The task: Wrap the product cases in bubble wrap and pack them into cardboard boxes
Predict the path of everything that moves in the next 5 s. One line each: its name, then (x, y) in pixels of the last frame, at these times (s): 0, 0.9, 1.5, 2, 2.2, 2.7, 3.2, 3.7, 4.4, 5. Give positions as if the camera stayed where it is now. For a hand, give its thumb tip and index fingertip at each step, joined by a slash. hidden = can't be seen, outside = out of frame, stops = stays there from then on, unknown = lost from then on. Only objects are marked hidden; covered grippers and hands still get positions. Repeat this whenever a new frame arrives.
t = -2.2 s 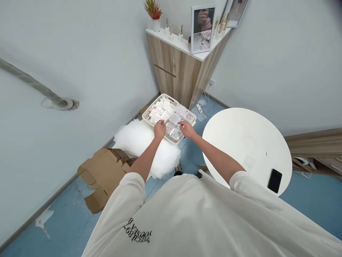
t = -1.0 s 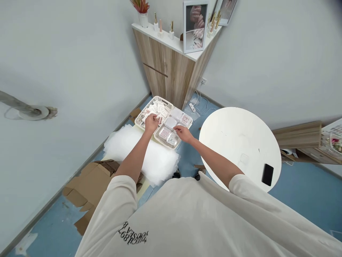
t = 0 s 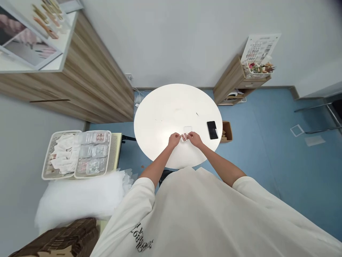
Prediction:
red press-on nail set: (184, 137) (200, 136) (191, 137) (189, 139) stops
left hand: (180, 136)/(180, 138) (196, 136)/(196, 137) (188, 135)/(189, 136) (184, 139)/(184, 137) (185, 141)/(185, 138) (185, 141)/(185, 139) (185, 137)/(184, 134) (185, 133)/(183, 128) (184, 141)/(185, 136) (185, 152)/(189, 141)
right hand: (189, 136)/(188, 137) (204, 135)/(203, 136) (194, 136)/(195, 137) (193, 141)/(193, 143) (193, 141)/(193, 143) (194, 142)/(193, 141) (196, 138)/(194, 136) (193, 133)/(193, 127) (194, 142)/(193, 133) (194, 152)/(191, 140)

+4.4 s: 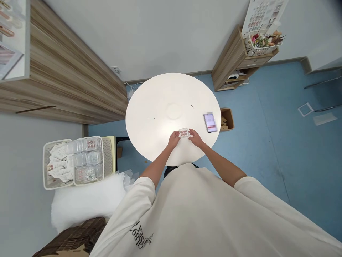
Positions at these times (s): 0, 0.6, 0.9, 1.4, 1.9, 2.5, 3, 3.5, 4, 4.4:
bubble wrap sheet: (90, 198) (90, 198) (90, 198) (90, 198) (90, 198) (90, 198) (90, 198) (90, 198) (90, 199) (100, 195)
left hand: (179, 138)/(180, 132) (182, 150)/(185, 137) (182, 150)/(185, 137) (177, 150)/(177, 138) (162, 160)/(156, 150) (132, 186)/(128, 178) (118, 205)/(115, 196) (117, 207)/(113, 197) (117, 207)/(113, 198) (121, 202)/(117, 193)
right hand: (190, 138)/(189, 128) (191, 148)/(187, 136) (190, 148)/(187, 136) (192, 145)/(190, 134) (176, 143)/(172, 136) (144, 173)/(141, 166) (123, 193)/(121, 188) (119, 190)/(117, 185) (116, 191)/(114, 185) (125, 182)/(124, 178)

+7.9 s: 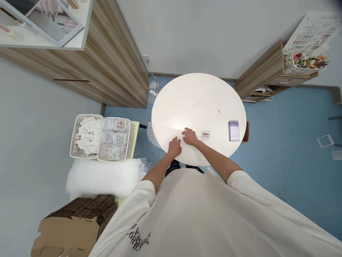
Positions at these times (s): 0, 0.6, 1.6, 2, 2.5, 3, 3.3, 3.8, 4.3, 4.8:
red press-on nail set: (206, 135) (206, 135) (206, 136) (207, 136) (199, 138) (191, 138) (191, 138) (192, 138) hidden hidden
small clear plastic case: (206, 135) (206, 135) (208, 133) (206, 136) (199, 138) (191, 138) (191, 138) (192, 138) (193, 136) hidden
bubble wrap sheet: (168, 136) (164, 132) (190, 129) (190, 130) (190, 130) (190, 130) (190, 130) (191, 131) (191, 128) (191, 125)
left hand: (179, 147)/(180, 141) (178, 148)/(180, 141) (186, 146)/(190, 139) (185, 147)/(190, 140) (184, 148)/(188, 141) (185, 151)/(187, 141) (184, 153)/(186, 144) (186, 144)/(186, 143) (191, 145)/(195, 143) (189, 143)/(194, 137)
right hand: (185, 137)/(183, 134) (182, 134)/(177, 131) (208, 134)/(209, 128) (208, 141)/(208, 132) (201, 143)/(201, 133) (194, 144)/(194, 134) (193, 143)/(193, 133) (196, 150)/(198, 142) (200, 139)/(200, 141) (200, 137)/(200, 138)

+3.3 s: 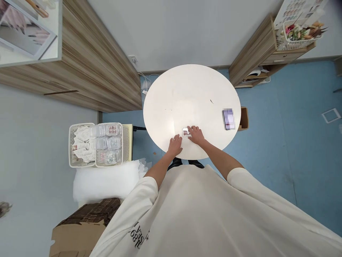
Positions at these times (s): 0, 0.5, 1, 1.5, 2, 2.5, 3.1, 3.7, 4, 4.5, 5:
left hand: (181, 148)/(182, 139) (181, 139)/(182, 138) (186, 140)/(190, 136) (184, 137)/(189, 131) (185, 135)/(189, 130) (187, 142)/(188, 139) (183, 132)/(184, 130) (184, 136)/(186, 127) (184, 140)/(188, 132) (186, 136)/(187, 135) (186, 133)/(188, 124)
right hand: (189, 137)/(188, 127) (192, 144)/(193, 136) (195, 132)/(195, 134) (195, 130)/(195, 131) (195, 135)/(192, 130) (193, 141)/(190, 139) (190, 130)/(189, 128) (190, 137)/(189, 127) (191, 140)/(189, 131) (191, 137)/(191, 133) (200, 132)/(203, 126)

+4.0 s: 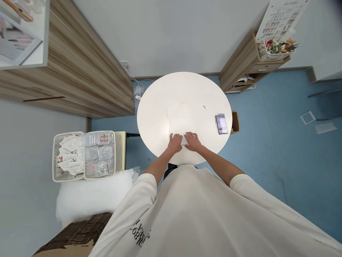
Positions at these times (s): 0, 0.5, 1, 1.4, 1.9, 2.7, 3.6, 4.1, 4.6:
left hand: (180, 146)/(183, 138) (182, 142)/(182, 141) (181, 139)/(183, 129) (181, 140)/(183, 131) (183, 140)/(188, 132) (180, 140)/(184, 133) (176, 137)/(171, 138) (180, 139)/(181, 138) (180, 141)/(184, 138)
right hand: (186, 146)/(184, 136) (186, 143)/(186, 139) (194, 137)/(197, 131) (193, 136)/(195, 133) (191, 136)/(194, 135) (186, 138)/(184, 135) (183, 138)/(183, 130) (183, 138)/(182, 131) (187, 140)/(184, 132)

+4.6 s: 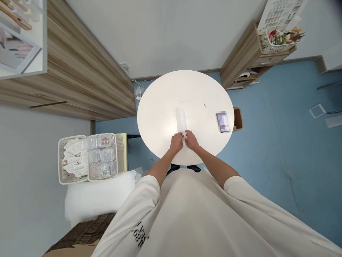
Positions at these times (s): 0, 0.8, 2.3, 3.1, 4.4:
bubble wrap sheet: (182, 123) (182, 122) (180, 128) (180, 135) (162, 127)
left hand: (181, 141)/(185, 137) (180, 141)/(184, 133) (178, 141)/(180, 131) (178, 143)/(178, 139) (163, 141)/(162, 130)
right hand: (187, 139)/(185, 132) (189, 142)/(183, 133) (185, 137)/(182, 131) (183, 144)/(183, 140) (167, 129)/(169, 130)

